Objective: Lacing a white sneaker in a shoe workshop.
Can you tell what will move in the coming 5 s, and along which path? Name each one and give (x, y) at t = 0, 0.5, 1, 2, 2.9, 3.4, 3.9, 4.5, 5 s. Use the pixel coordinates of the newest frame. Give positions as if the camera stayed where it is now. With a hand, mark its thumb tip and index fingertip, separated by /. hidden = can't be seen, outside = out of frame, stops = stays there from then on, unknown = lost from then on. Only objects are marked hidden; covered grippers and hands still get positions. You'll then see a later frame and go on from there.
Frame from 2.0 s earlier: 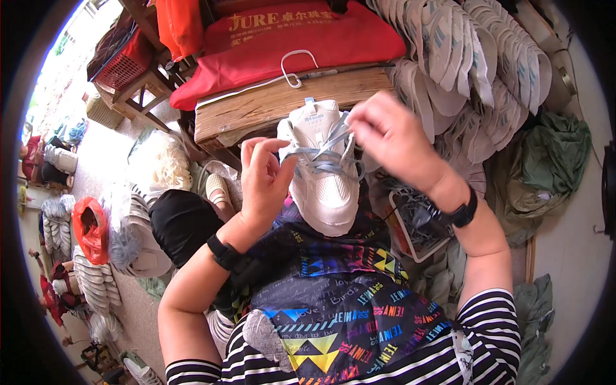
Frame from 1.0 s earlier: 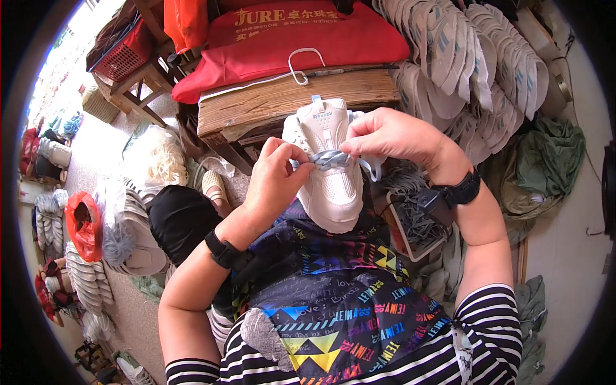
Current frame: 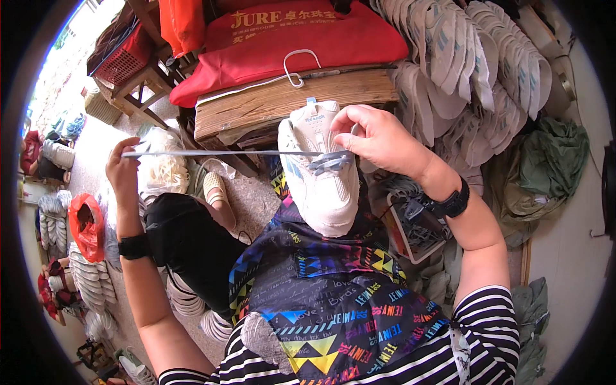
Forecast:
left hand: (131, 149)/(134, 139) (137, 156)/(144, 140) (126, 167)/(136, 155) (114, 178)/(113, 185) (105, 199)/(105, 186) (126, 153)/(130, 143) (261, 145)/(274, 141) (286, 156)/(293, 166) (294, 165)/(301, 176)
right hand: (336, 144)/(336, 140) (331, 152)/(335, 143) (363, 144)/(366, 142) (384, 146)/(382, 151) (518, 159)/(518, 157) (434, 138)/(429, 130) (358, 162)/(356, 169) (354, 160)/(355, 174) (353, 164)/(357, 163)

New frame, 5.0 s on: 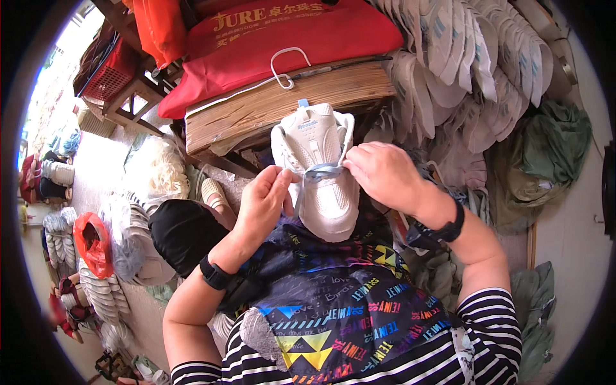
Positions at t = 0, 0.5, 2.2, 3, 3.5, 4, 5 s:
light blue shoelace: (321, 172) (321, 171) (371, 134) (306, 143) (296, 137) (296, 130) (316, 158)
left hand: (289, 173)/(297, 183) (296, 172)/(299, 186) (352, 138)/(359, 163) (261, 65)/(293, 84) (252, 56)/(296, 71) (270, 53)/(308, 65) (132, 138)/(141, 129)
right hand: (350, 167)/(354, 165) (355, 151)/(344, 135) unknown

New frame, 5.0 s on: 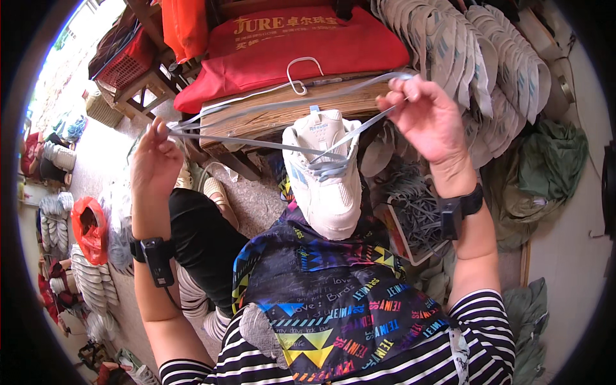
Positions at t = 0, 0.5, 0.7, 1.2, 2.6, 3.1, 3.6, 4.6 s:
light blue shoelace: (325, 157) (328, 162) (326, 165) (326, 169) (329, 166) (329, 167) (314, 169) (315, 172)
left hand: (147, 124)/(158, 117) (102, 175)/(102, 168) (137, 156)/(141, 144) (289, 163)/(298, 168) (298, 167)/(294, 157) (331, 122)/(330, 133) (273, 150)/(280, 146) (285, 158)/(291, 155)
right hand: (422, 80)/(418, 94) (537, 124)/(535, 118) (496, 124)/(490, 115) (359, 161)/(358, 164) (356, 157)/(358, 147) (334, 131)/(334, 136) (334, 144)/(333, 140) (328, 143)/(321, 128)

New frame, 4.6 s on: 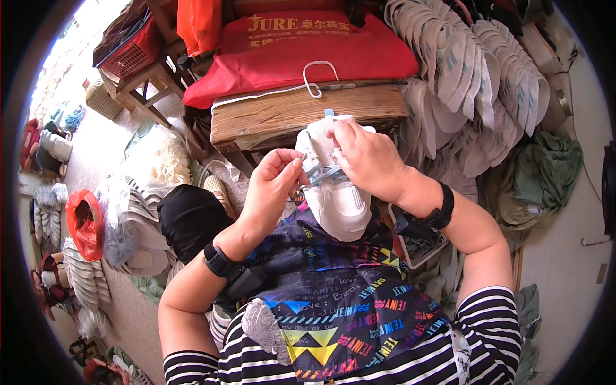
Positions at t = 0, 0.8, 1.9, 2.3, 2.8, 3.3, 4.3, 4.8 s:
light blue shoelace: (327, 174) (335, 172) (348, 166) (344, 166) (343, 168) (344, 169) (340, 165) (345, 164)
left hand: (298, 159)/(304, 156) (312, 166)/(309, 159) (324, 154)/(324, 147) (327, 156)/(326, 149) (332, 153)/(333, 148) (328, 154)/(326, 148) (312, 165)/(309, 156) (296, 178)/(294, 172)
right hand: (340, 147)/(335, 131) (322, 134)/(323, 129) (284, 75)/(283, 71) (355, 137)/(356, 121) (357, 149)/(357, 132) (360, 152)/(367, 147) (381, 146)/(383, 140) (499, 115)/(499, 110)

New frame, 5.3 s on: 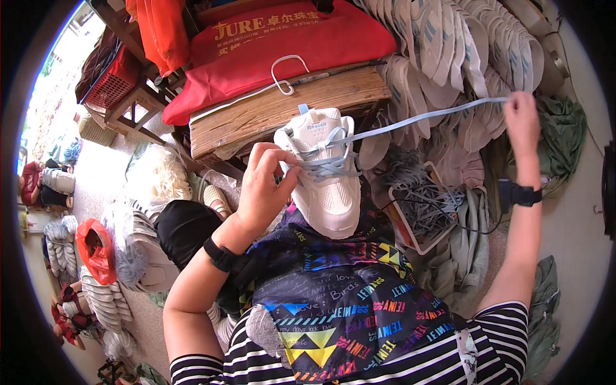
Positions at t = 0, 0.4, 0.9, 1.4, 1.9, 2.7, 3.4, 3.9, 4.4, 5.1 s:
light blue shoelace: (327, 159) (320, 163) (314, 161) (322, 162) stops
left hand: (296, 172)/(291, 162) (300, 158)/(296, 148) (203, 137)/(200, 133) (294, 153)/(291, 145) (148, 158)/(144, 156) (301, 160)/(300, 155) (308, 155)/(301, 158) (287, 165)/(279, 159) (255, 164)/(256, 160) (171, 179)/(174, 173)
right hand: (509, 99)/(511, 99) (333, 167)/(338, 159) (330, 163)/(337, 152) (386, 158)/(385, 163) (352, 168)/(351, 164) (340, 145)/(340, 134) (337, 149)/(347, 157) (348, 142)/(352, 147) (357, 143)/(355, 145) (468, 137)/(466, 131)

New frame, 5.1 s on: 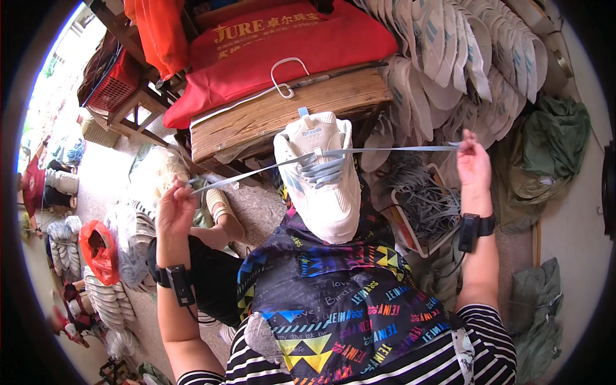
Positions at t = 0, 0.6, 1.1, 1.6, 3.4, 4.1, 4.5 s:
light blue shoelace: (321, 164) (316, 167) (318, 167) (318, 167) (308, 172) (315, 159) (319, 158)
left hand: (174, 180)/(177, 174) (248, 161)/(253, 149) (283, 166)/(288, 173) (289, 169)/(292, 179) (280, 89)/(298, 88) (180, 103)/(190, 97) (149, 143)/(159, 135)
right hand: (472, 140)/(470, 133) (370, 148)/(362, 142) (353, 153)/(355, 153) (351, 153)/(354, 151) (297, 143)/(293, 145) (457, 32)/(444, 20) (448, 67)/(445, 56)

